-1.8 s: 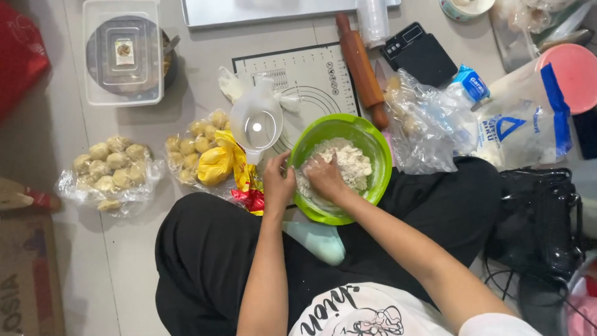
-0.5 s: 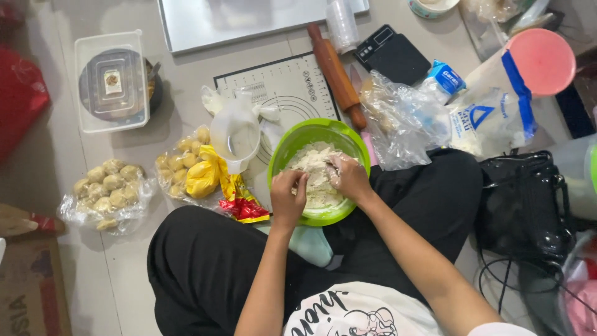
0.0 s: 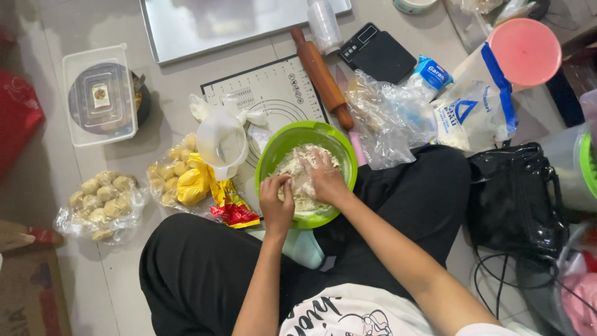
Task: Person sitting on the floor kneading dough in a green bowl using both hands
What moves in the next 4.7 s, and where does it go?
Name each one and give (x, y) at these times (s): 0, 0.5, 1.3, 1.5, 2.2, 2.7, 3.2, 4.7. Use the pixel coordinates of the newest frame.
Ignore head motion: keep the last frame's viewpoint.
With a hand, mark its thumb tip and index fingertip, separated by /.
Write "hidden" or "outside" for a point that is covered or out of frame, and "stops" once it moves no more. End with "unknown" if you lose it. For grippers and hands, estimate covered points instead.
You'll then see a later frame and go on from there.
white dough: (305, 175) (302, 180) (297, 182) (300, 186) (300, 181) (301, 181) (296, 187) (304, 182)
left hand: (288, 181)/(290, 179) (271, 184)/(272, 181) (267, 183)/(268, 177) (259, 186)/(255, 170) (258, 191)/(254, 173) (258, 190)/(253, 174) (257, 190)/(253, 173) (284, 185)/(286, 174)
right hand: (306, 190)/(303, 163) (306, 176)/(291, 167) (306, 170)/(297, 156) (291, 154)/(283, 146) (315, 162)/(318, 156) (304, 166)/(313, 170) (290, 172)/(286, 155) (306, 154)/(303, 144)

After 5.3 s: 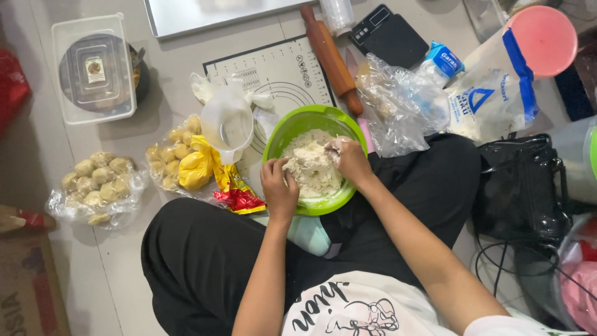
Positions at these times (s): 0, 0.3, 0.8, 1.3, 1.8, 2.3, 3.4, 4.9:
left hand: (286, 173)/(288, 162) (283, 172)/(285, 164) (279, 173)/(272, 157) (276, 172)/(263, 153) (270, 169)/(263, 153) (272, 160)/(265, 151) (271, 167)/(263, 152) (271, 167)/(261, 156)
right hand: (328, 152)/(327, 149) (303, 189)/(298, 148) (314, 164)/(306, 160) (321, 180)/(328, 148) (322, 168)/(318, 148) (315, 170)/(295, 162) (320, 180)/(325, 154) (310, 174)/(306, 151)

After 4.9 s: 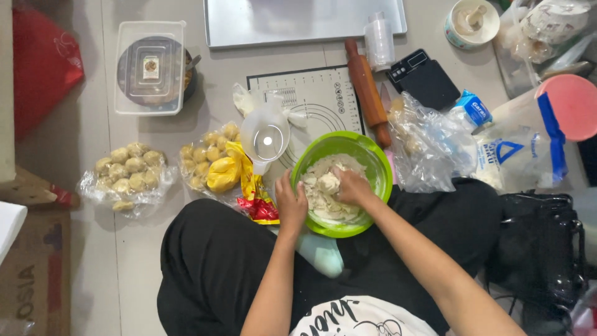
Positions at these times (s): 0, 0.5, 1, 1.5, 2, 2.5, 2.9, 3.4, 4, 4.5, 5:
white dough: (333, 188) (330, 187) (332, 185) (329, 185) (335, 184) (334, 183) (331, 185) (329, 189) (339, 187) (334, 185) (345, 179)
left hand: (299, 183)/(291, 171) (298, 203)/(288, 185) (297, 200)/(288, 181) (296, 199)/(288, 180) (297, 199)/(288, 179) (297, 196)/(288, 176) (294, 194)/(284, 179) (293, 191)/(289, 177) (292, 190)/(290, 178) (276, 177)/(257, 180) (263, 169)/(268, 169)
right hand: (333, 196)/(332, 173) (339, 176)/(344, 168) (332, 190)/(319, 178) (333, 191)/(327, 164) (343, 193)/(358, 170) (339, 202)/(330, 184) (334, 194)/(331, 175) (311, 190)/(328, 168) (332, 181)/(330, 179) (328, 174)/(330, 170) (314, 192)/(301, 182)

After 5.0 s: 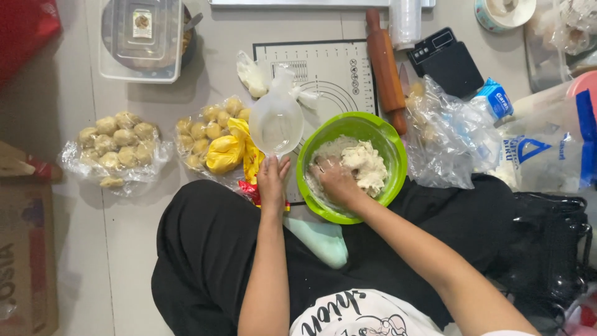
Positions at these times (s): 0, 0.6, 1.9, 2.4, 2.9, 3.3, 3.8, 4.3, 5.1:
white dough: (359, 168) (351, 170) (350, 170) (354, 168) (356, 167) (347, 170) (364, 163) (348, 174) (357, 171)
clear plastic measuring jug: (276, 123) (298, 127) (309, 129) (298, 125) (278, 121) stops
left hand: (273, 152)/(277, 151) (284, 159)/(286, 154) (302, 168)/(303, 168) (286, 159)/(284, 154) (277, 151)/(276, 146) (313, 179)/(296, 173) (307, 170)/(298, 152) stops
right hand: (324, 179)/(311, 167) (342, 180)/(342, 149) (352, 172)/(349, 161) (352, 202)/(347, 167) (335, 177)/(346, 171) (352, 150)/(361, 138) (314, 176)/(321, 171) (352, 164)/(351, 160) (333, 183)/(333, 159)

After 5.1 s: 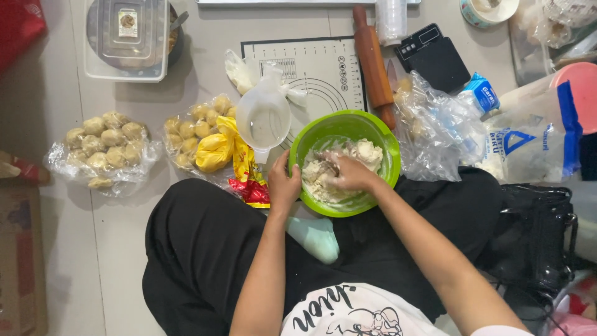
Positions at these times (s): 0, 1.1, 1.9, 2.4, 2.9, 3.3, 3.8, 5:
right hand: (322, 179)/(322, 156) (322, 173)/(320, 166) (327, 194)/(324, 189) (311, 170)/(325, 141) (322, 160)/(335, 138) (335, 163)/(333, 160) (328, 178)/(328, 154) (334, 183)/(317, 148)

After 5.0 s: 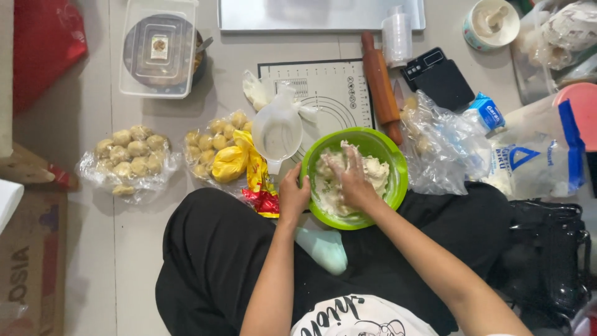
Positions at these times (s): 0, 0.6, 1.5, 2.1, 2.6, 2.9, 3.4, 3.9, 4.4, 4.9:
right hand: (342, 195)/(327, 161) (344, 208)/(341, 204) (327, 184)/(324, 166) (372, 194)/(352, 177) (330, 206)/(336, 175) (320, 202)/(318, 168) (327, 189)/(331, 170) (370, 172)/(371, 154) (337, 213)/(348, 179) (349, 180)/(358, 160)

